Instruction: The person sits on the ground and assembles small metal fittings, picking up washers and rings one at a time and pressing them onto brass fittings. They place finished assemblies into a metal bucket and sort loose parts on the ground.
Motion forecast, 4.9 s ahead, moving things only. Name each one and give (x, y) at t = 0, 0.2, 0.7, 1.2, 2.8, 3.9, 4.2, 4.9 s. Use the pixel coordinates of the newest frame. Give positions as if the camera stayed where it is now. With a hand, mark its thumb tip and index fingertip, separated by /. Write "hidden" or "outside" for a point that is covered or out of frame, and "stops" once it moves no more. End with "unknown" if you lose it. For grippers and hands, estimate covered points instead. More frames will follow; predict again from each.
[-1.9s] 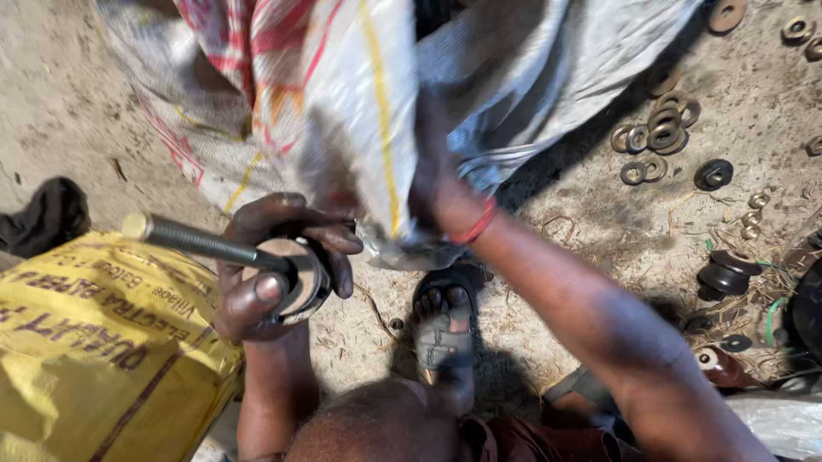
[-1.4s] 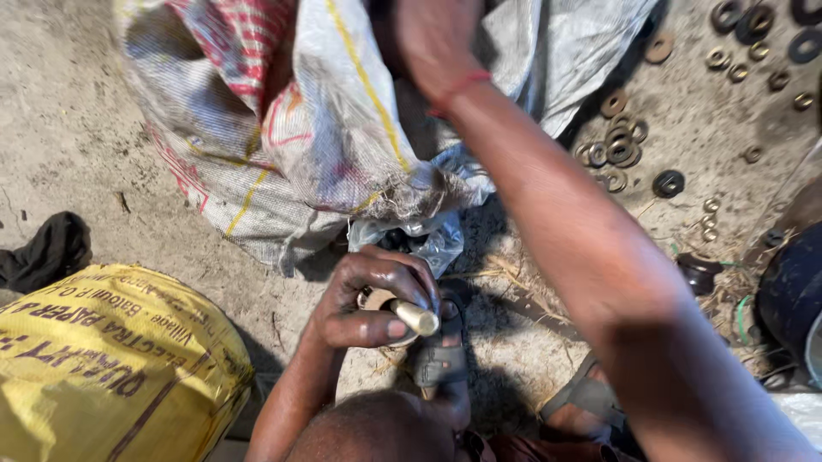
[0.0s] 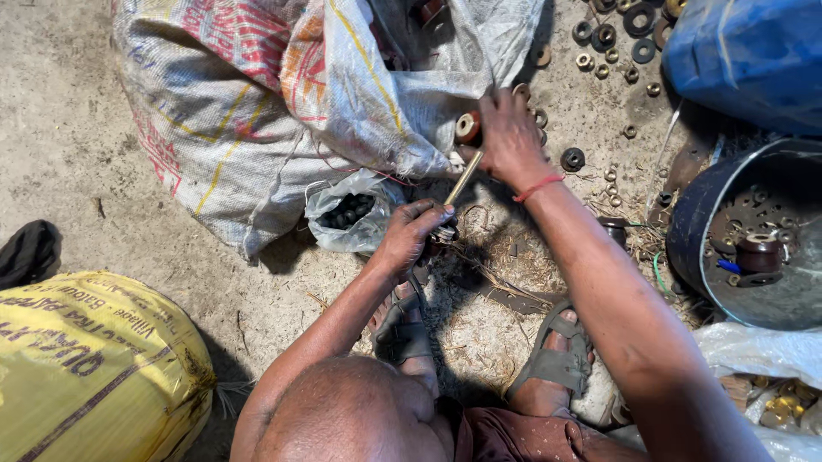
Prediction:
threaded brass bolt with base: (460, 187) (463, 184) (454, 178) (461, 185) (479, 225) (511, 248) (486, 219) (485, 215)
brown ceramic insulator: (470, 127) (498, 123) (443, 199) (441, 206) (449, 240) (472, 256) (456, 239) (460, 233)
tan cork washer: hidden hidden hidden hidden (548, 64) (497, 253) (475, 229) (473, 226)
small brownish washer: hidden hidden hidden hidden (525, 177) (525, 177) (527, 177) (497, 201)
left hand: (447, 208)/(451, 219) (449, 210)/(452, 222) (408, 187)/(451, 204) (440, 216)/(444, 195) (459, 246)/(458, 233) (491, 268)/(476, 241) (462, 238)/(465, 233) (459, 231)/(474, 234)
right hand: (465, 150)/(485, 100) (486, 123)/(500, 94) (480, 172)/(453, 164) (539, 141)/(524, 159) (532, 70)/(540, 45) (512, 260)/(505, 237) (535, 185)/(532, 163) (506, 204)/(501, 196)

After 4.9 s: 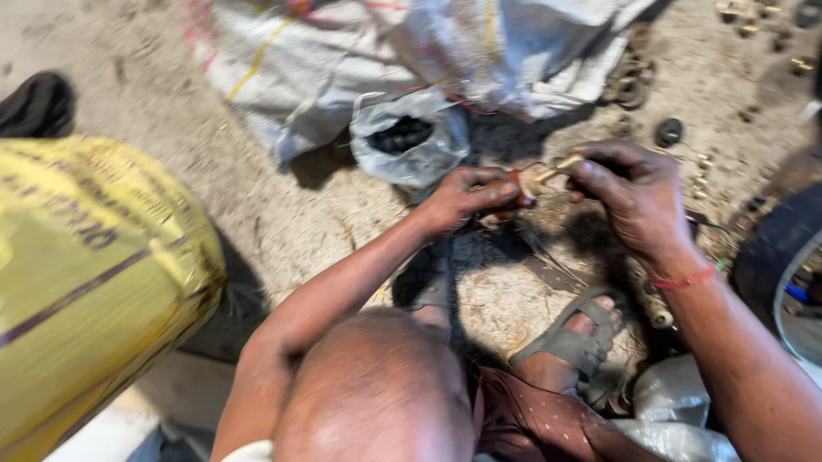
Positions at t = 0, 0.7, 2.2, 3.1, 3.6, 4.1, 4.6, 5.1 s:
threaded brass bolt with base: (545, 176) (565, 212) (586, 198) (573, 188) (522, 192) (524, 217) (624, 204) (568, 233)
brown ceramic insulator: (511, 190) hidden (525, 202) (523, 193) (489, 205) (481, 219) (564, 209) (527, 246)
tan cork washer: (528, 185) hidden (558, 202) (546, 194) (500, 202) (499, 222) (592, 209) (541, 243)
small brownish washer: (573, 163) hidden (569, 202) (558, 193) (515, 197) (512, 206) (616, 202) hidden
black rubber cone washer: hidden hidden (632, 196) (559, 191) (511, 198) (511, 219) (610, 205) (550, 240)
brass cap fitting: hidden hidden hidden hidden hidden hidden (671, 201) (571, 238)
left hand: (512, 188)/(524, 194) (511, 235)/(517, 215) (540, 223)/(525, 190) (536, 214)/(518, 190) (478, 226)/(501, 199) (480, 244)/(500, 219) (568, 234)/(574, 203) (530, 254)/(531, 241)
right hand: (578, 169)/(573, 158) (402, 142)/(394, 137) (643, 211)/(644, 183) (575, 195)/(573, 175) unknown

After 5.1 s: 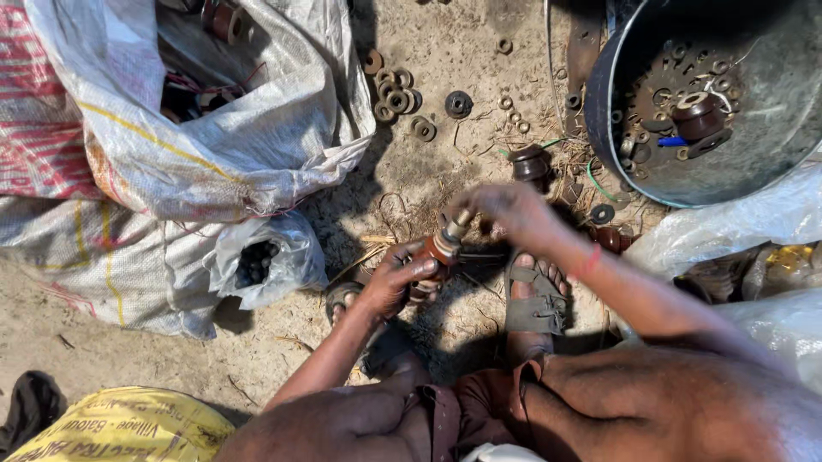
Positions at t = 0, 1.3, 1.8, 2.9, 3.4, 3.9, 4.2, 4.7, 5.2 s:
threaded brass bolt with base: (460, 221) (466, 231) (477, 235) (472, 217) (472, 225) stops
black rubber cone washer: (450, 236) (454, 237) (466, 238) (461, 227) (459, 234) (464, 231) (465, 233) (470, 235) (463, 234)
brass cap fitting: (456, 228) (465, 232) (477, 235) (470, 219) (470, 227) (474, 225) (475, 228) (480, 231) (473, 228)
small brass nut: hidden (481, 222) (496, 226) (484, 208) (483, 216) (489, 215) (489, 219) (499, 223) (486, 220)
left hand: (435, 262)/(442, 244) (427, 255)/(438, 259) (447, 275)/(431, 238) (443, 257)/(448, 249) (439, 259)/(447, 261) (446, 268)/(438, 241) (445, 268)/(436, 242) (450, 276)/(432, 233) (448, 276)/(430, 237)
right hand: (476, 191)/(464, 189) (490, 231)/(479, 216) (492, 208)/(494, 228) (494, 209)/(490, 201) (497, 223)/(496, 215) (497, 211)/(497, 211) (494, 213)/(498, 214) (501, 206)/(512, 225) (490, 223)/(483, 211)

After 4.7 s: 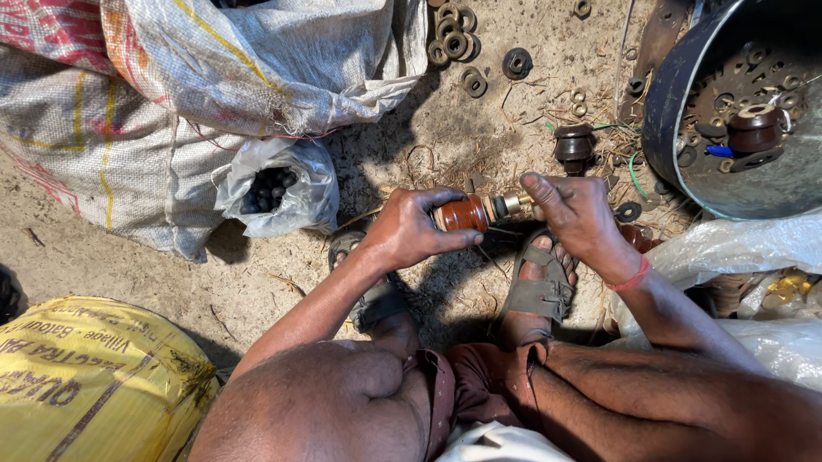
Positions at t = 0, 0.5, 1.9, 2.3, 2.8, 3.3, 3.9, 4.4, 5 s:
threaded brass bolt with base: (512, 204) (507, 200) (478, 208) (481, 203) (473, 204) (495, 213) hidden hidden hidden
brown ceramic insulator: (461, 216) (455, 215) (438, 218) (434, 217) (433, 216) (475, 217) outside hidden hidden
tan cork washer: (488, 209) (481, 208) (459, 213) (458, 211) (453, 211) hidden hidden hidden hidden
black rubber cone washer: (500, 207) (493, 204) (468, 210) (466, 208) (461, 208) hidden hidden hidden hidden
brass cap fitting: (511, 204) (504, 200) (477, 207) (475, 205) (469, 205) hidden hidden hidden hidden
small brass nut: (527, 201) (521, 194) (493, 205) (501, 201) (496, 202) hidden hidden hidden hidden
left hand: (472, 244)/(458, 198) (471, 244)/(455, 202) (450, 244)/(436, 201) (449, 243)/(437, 202) (445, 240)/(435, 200) (475, 249)/(502, 191) (559, 150)/(578, 99) (450, 150)/(460, 112) (374, 164)/(362, 146)
right hand: (534, 184)/(539, 207) (525, 198)/(519, 185) (501, 202)/(499, 193) (501, 203)/(501, 187) (493, 203)/(494, 188) (495, 220)/(483, 187) outside outside (610, 218)/(613, 199)

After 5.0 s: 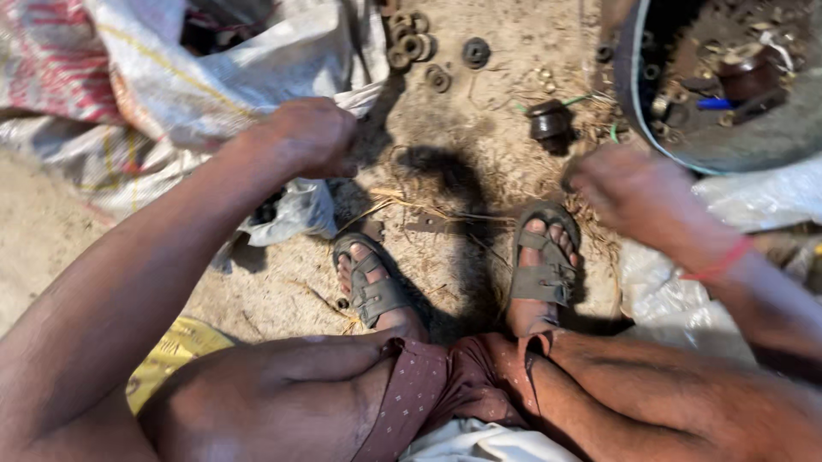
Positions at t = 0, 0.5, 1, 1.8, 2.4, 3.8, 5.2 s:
white woven sack: (180, 77) (185, 92) (168, 4) stops
bunch of brown washers: (407, 41) (407, 41) (407, 41) (409, 65) (421, 108) (504, 133) outside
dark blue perforated metal bucket: (726, 74) (726, 74) (726, 74) (726, 74) (726, 74) (726, 74) outside
left hand: (352, 166)/(341, 152) (314, 109)/(313, 93) (393, 100)/(404, 89) (405, 112)/(407, 84) (402, 126)/(404, 109) (478, 80)/(494, 85) outside
right hand: (588, 188)/(589, 168) (470, 94)/(445, 81) (461, 98)/(452, 74) (440, 102)/(420, 76) (432, 116)/(417, 85) (498, 149)/(506, 130) (786, 72)/(777, 63)

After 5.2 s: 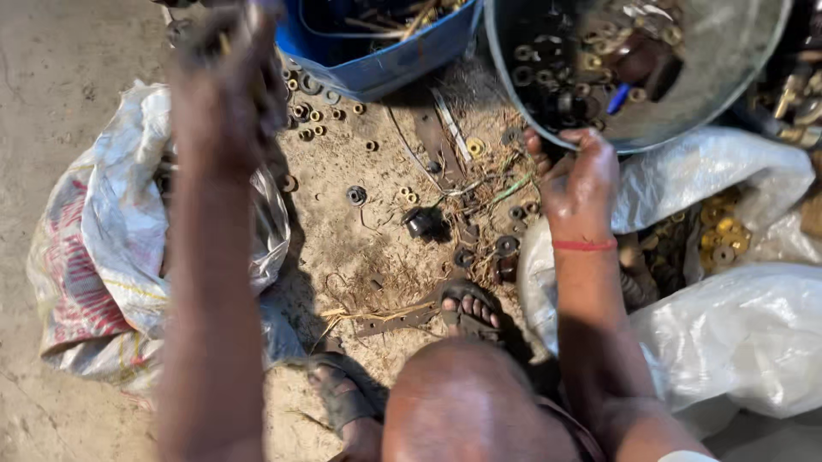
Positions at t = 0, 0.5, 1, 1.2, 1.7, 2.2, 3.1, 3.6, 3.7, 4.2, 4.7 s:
bunch of brown washers: (225, 45) (224, 144) (223, 198) (269, 213) (394, 169) (359, 152) (205, 169) (224, 190) (221, 200) (229, 197) (238, 194)
dark blue perforated metal bucket: (636, 62) outside outside outside outside outside outside outside outside (153, 117) (299, 100)
blue plastic container: (375, 38) (375, 38) (375, 38) (375, 38) (441, 9) outside (34, 67) stops
left hand: (231, 6)/(255, 20) (336, 181)/(361, 169) (246, 183)/(246, 194) (287, 192)/(298, 194) (405, 147)/(411, 148) (364, 131)/(372, 129) (206, 134)/(209, 129) (235, 194)/(230, 198) (227, 205)/(225, 210) (237, 176)/(243, 181) (240, 170)/(245, 169)

